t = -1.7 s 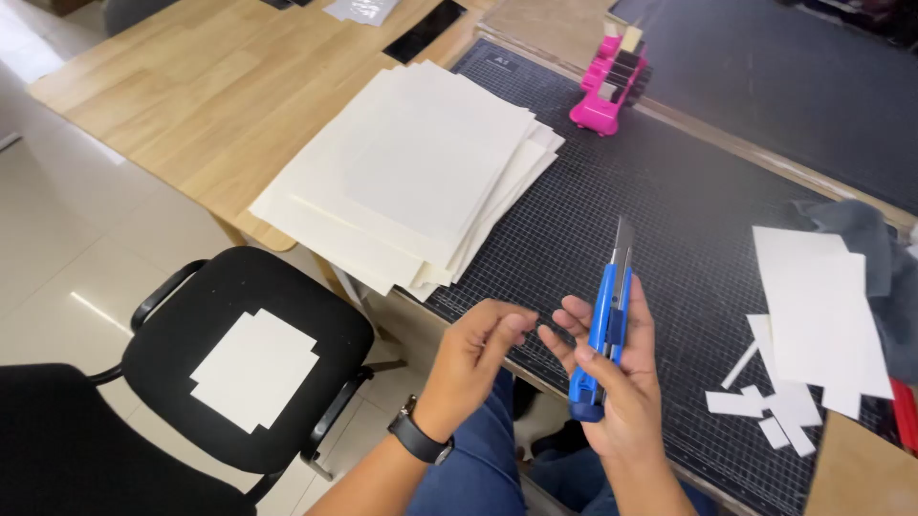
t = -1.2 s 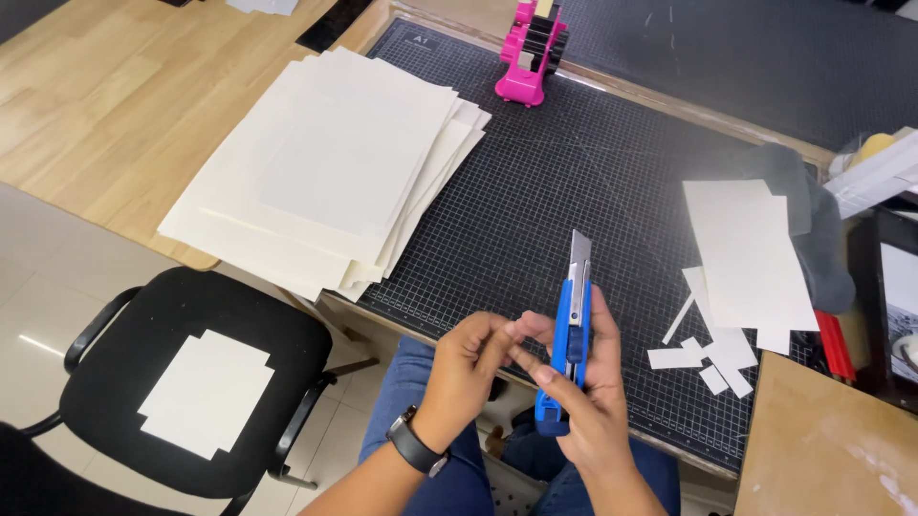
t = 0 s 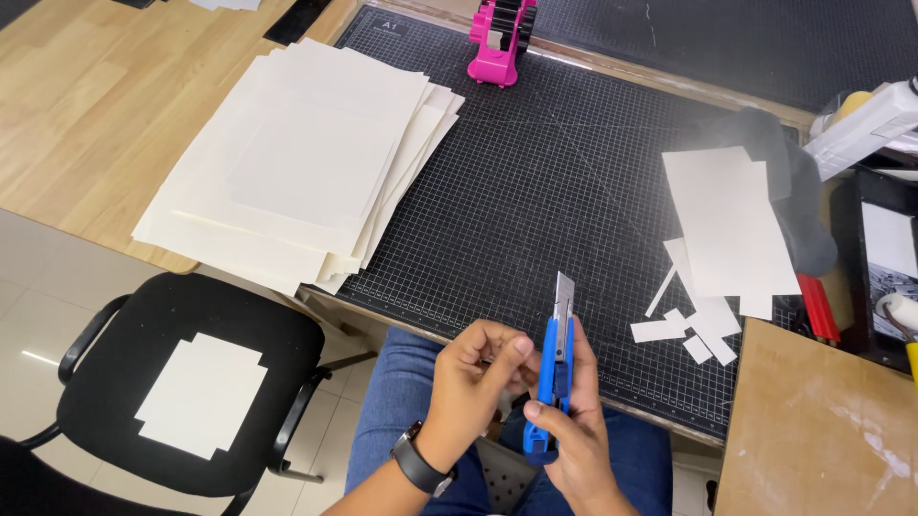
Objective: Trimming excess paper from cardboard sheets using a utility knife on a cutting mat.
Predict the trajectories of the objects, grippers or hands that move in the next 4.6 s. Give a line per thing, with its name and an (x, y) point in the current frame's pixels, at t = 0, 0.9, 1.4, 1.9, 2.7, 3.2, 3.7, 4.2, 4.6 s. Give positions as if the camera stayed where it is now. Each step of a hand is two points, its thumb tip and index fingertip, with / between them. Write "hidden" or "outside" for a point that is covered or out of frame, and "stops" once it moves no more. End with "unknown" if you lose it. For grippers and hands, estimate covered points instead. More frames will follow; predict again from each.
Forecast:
blue utility knife: (554, 370) (576, 369) (583, 371) (580, 373) (600, 377) (594, 378) (577, 385) (621, 365) (598, 371)
left hand: (524, 343)/(524, 349) (538, 345)/(538, 360) (533, 351)/(543, 356) (540, 366)/(542, 321) (518, 344)/(520, 305) (552, 376)/(557, 342) (529, 357)/(521, 368) (502, 335)/(503, 305) (499, 324)/(510, 342)
right hand: (531, 403)/(572, 324) (560, 397)/(581, 321) (577, 394)/(570, 320) (579, 396)/(563, 324) (589, 398)/(593, 325) (585, 404)/(582, 329) (557, 419)/(566, 351) (639, 370)/(609, 326) (599, 384)/(588, 343)

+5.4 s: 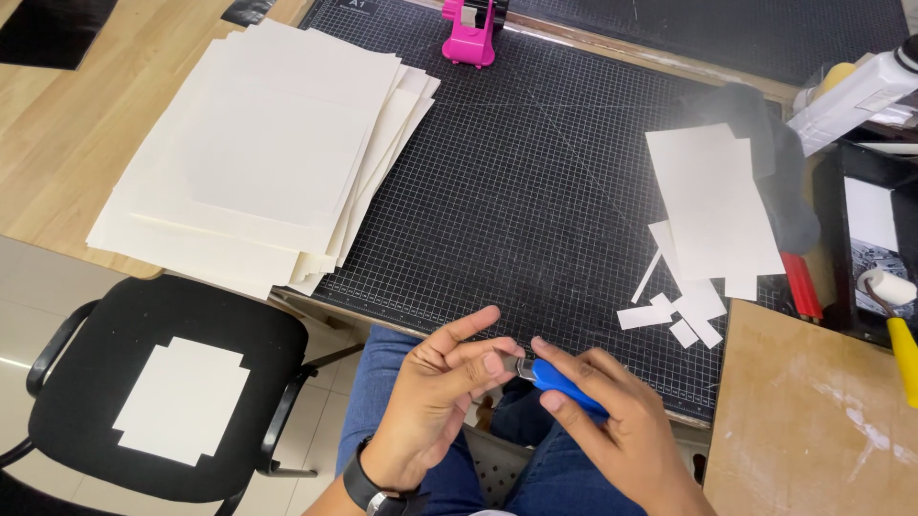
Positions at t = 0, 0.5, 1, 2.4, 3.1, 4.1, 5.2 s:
blue utility knife: (559, 384) (555, 386) (555, 388) (577, 366) (583, 340) (590, 352) (554, 380)
left hand: (497, 362)/(496, 312) (491, 359)/(492, 328) (494, 366)/(494, 314) (506, 366)/(499, 312) (503, 361)/(521, 332) (491, 398)/(508, 391) (377, 317)/(391, 311)
right hand: (548, 398)/(540, 340) (543, 399)/(538, 342) (543, 404)/(538, 347) (536, 364)/(546, 357) (543, 346)/(558, 335) (564, 343)/(575, 331) (513, 395)/(524, 381)

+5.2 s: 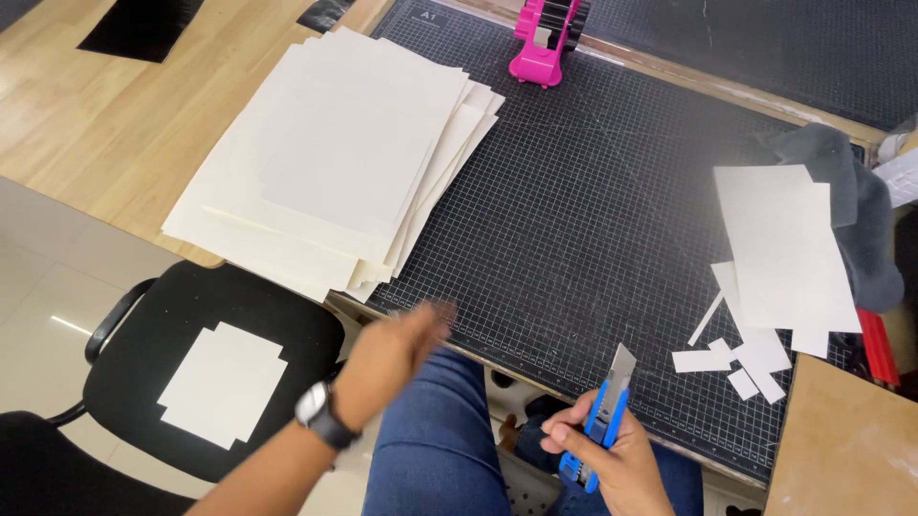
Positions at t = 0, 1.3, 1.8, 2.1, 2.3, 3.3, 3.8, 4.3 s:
blue utility knife: (602, 419) (635, 413) (708, 423) (670, 308) (659, 260) (626, 238) (630, 239) (638, 284)
white paper sheet with glued brown cardboard: (339, 148) (551, 121) (552, 257) stops
left hand: (427, 332)/(442, 328) outside (490, 158)/(507, 152) (603, 249)/(599, 219) (605, 251)/(597, 222) stops
right hand: (559, 429)/(571, 416) (610, 413)/(618, 379) (693, 411)/(703, 402) (658, 318)/(681, 286) (647, 274)/(667, 250) (625, 258)/(627, 221) (631, 261)/(629, 227) (637, 307)/(637, 274)

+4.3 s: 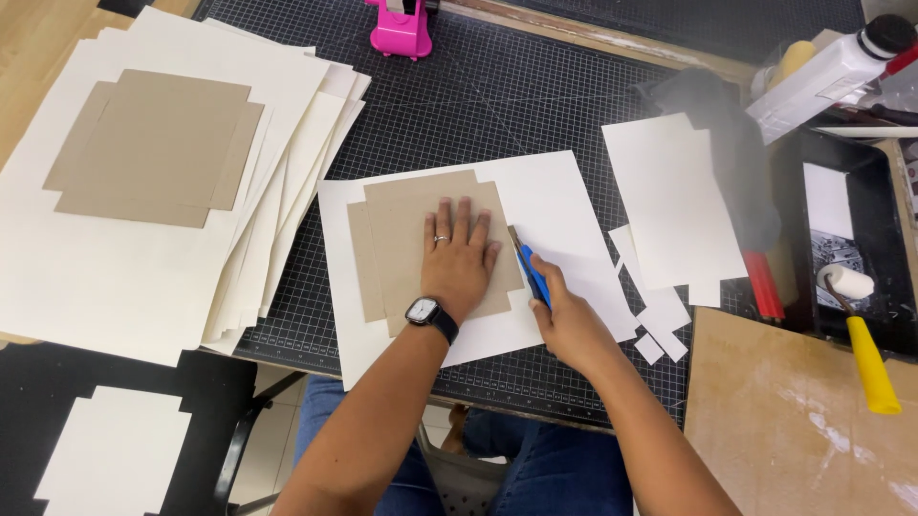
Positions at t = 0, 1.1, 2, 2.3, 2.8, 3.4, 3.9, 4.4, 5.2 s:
blue utility knife: (536, 280) (567, 385) (539, 353) (537, 353) (534, 354) (535, 349) (551, 403) (588, 325) (479, 173)
left hand: (498, 246)/(486, 216) (496, 244)/(485, 212) (499, 263)/(484, 223) (499, 262)/(484, 223) (499, 262)/(484, 224) (497, 264)/(483, 227) (498, 260)/(484, 222) (495, 312)/(489, 273) (402, 338)/(380, 301)
right hand: (538, 305)/(535, 268) (566, 419)/(570, 362) (531, 380)/(543, 330) (529, 379)/(539, 330) (526, 378)/(534, 329) (532, 377)/(532, 335) (551, 437)/(552, 382) (562, 360)/(585, 313) (485, 197)/(483, 171)

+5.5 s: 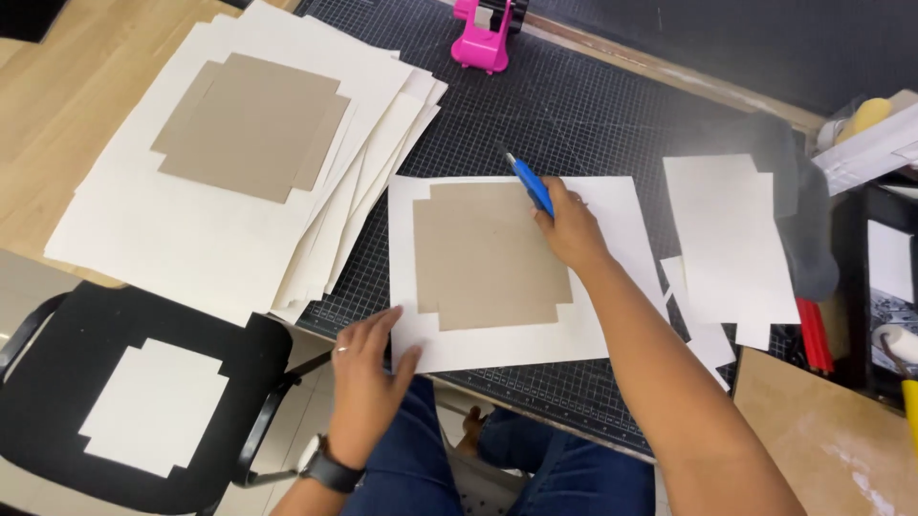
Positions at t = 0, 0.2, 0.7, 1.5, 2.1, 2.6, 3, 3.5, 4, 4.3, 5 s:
blue utility knife: (534, 188) (543, 178) (562, 180) (516, 182) (585, 219) (624, 322) (579, 343) (540, 311) (544, 307) (551, 319) (591, 369)
white paper sheet with glued brown cardboard: (506, 264) (507, 265) (502, 263) (496, 279) (482, 265) (521, 248) (541, 223) stops
left hand: (419, 352)/(401, 314) (451, 352)/(428, 302) (438, 314)/(419, 283) (460, 412)/(458, 402) (440, 293)/(429, 274) (486, 188)/(482, 166) (512, 223)/(520, 197) (495, 254)/(497, 224) (497, 255)/(503, 228) stops
right hand: (534, 210)/(539, 187) (539, 204)/(550, 186) (550, 187)/(564, 180) (522, 209)/(522, 182) (576, 241)/(584, 222) (610, 340)/(617, 327) (571, 368)/(581, 316) (543, 340)/(536, 293) (555, 341)/(539, 298) (564, 362)/(549, 315) (593, 399)/(585, 343)

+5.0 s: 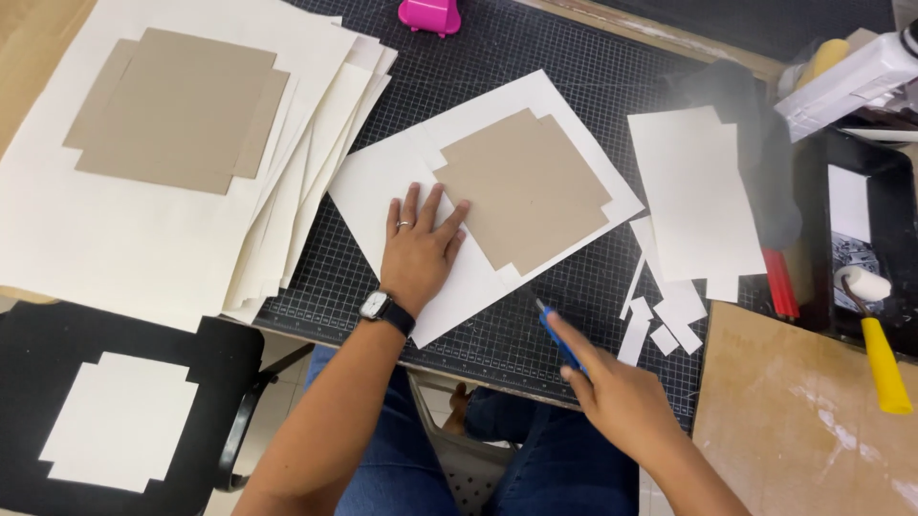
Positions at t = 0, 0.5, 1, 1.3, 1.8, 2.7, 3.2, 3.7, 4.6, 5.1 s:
blue utility knife: (562, 341) (548, 312) (541, 298) (545, 298) (569, 337) (500, 330) (510, 343) (533, 376) (502, 326) (523, 358)
white paper sheet with glued brown cardboard: (503, 199) (503, 199) (503, 199) (503, 199) (501, 208) (489, 237) stops
left hand: (462, 232)/(467, 202) (476, 241)/(475, 211) (475, 242)/(475, 211) (474, 241)/(474, 210) (466, 253)/(460, 210) (459, 287)/(449, 241) (459, 289)/(450, 241) (411, 380)/(445, 347) (456, 300)/(465, 267) (455, 300)/(465, 266)
right hand: (566, 371)/(555, 315) (550, 344)/(542, 290) (552, 341)/(538, 291) (564, 343)/(543, 295) (568, 370)/(572, 304) (504, 370)/(499, 323) (523, 382)/(507, 331) (510, 401)/(524, 381) (516, 372)/(499, 319) (530, 392)/(516, 333)

